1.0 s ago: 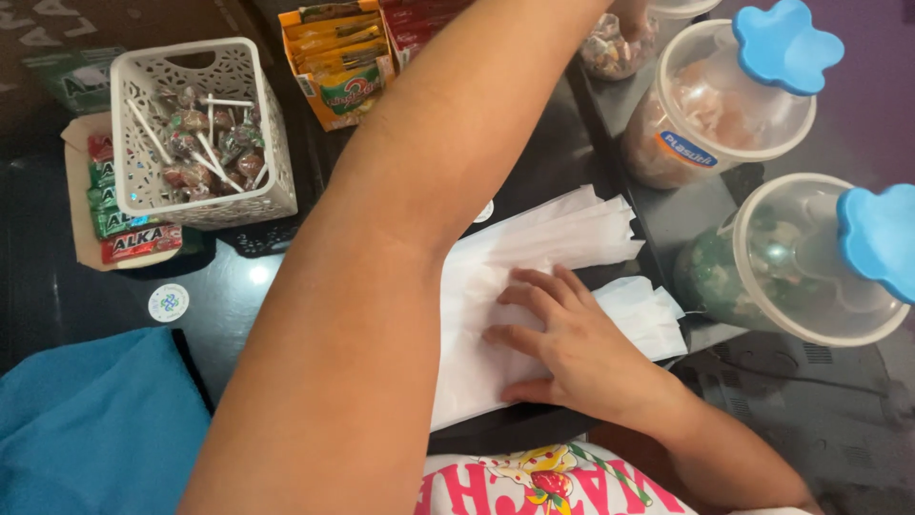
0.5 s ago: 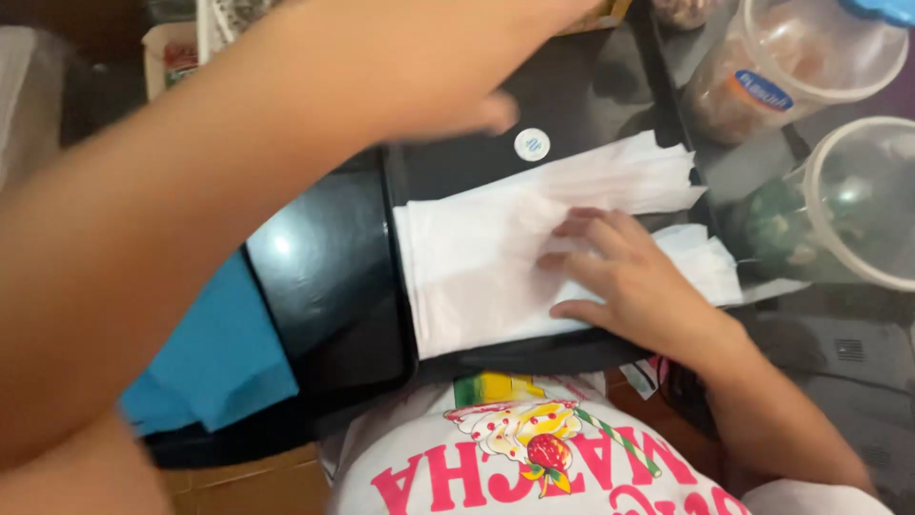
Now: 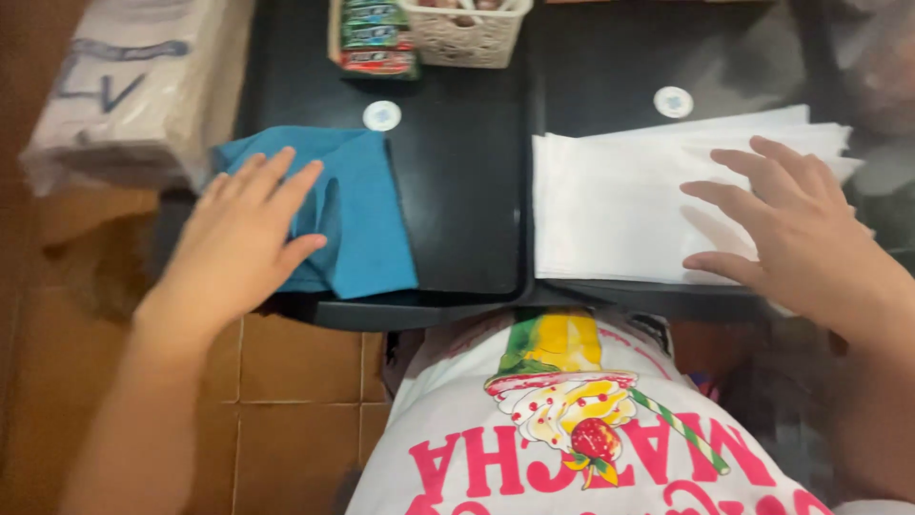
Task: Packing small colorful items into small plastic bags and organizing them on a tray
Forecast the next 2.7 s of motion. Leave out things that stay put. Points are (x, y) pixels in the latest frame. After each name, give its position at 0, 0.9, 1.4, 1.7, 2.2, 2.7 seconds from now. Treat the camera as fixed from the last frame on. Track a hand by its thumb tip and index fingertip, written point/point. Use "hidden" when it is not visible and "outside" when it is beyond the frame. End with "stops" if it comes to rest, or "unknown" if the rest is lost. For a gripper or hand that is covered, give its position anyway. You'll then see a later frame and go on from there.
stack of white plastic bags: (679, 203) (679, 203) (684, 210) (698, 201) (846, 101) (770, 136)
blue cloth: (326, 212) (381, 197) (370, 173) stops
left hand: (322, 237)/(318, 166) (421, 199)/(431, 169) (655, 213)/(663, 156) (670, 183)/(669, 163) (813, 42)/(802, 9) (714, 118)/(687, 89)
right hand: (695, 269)/(693, 192) (739, 193)/(733, 140) (844, 256)/(900, 183) (888, 245)/outside outside (871, 249)/(846, 197)

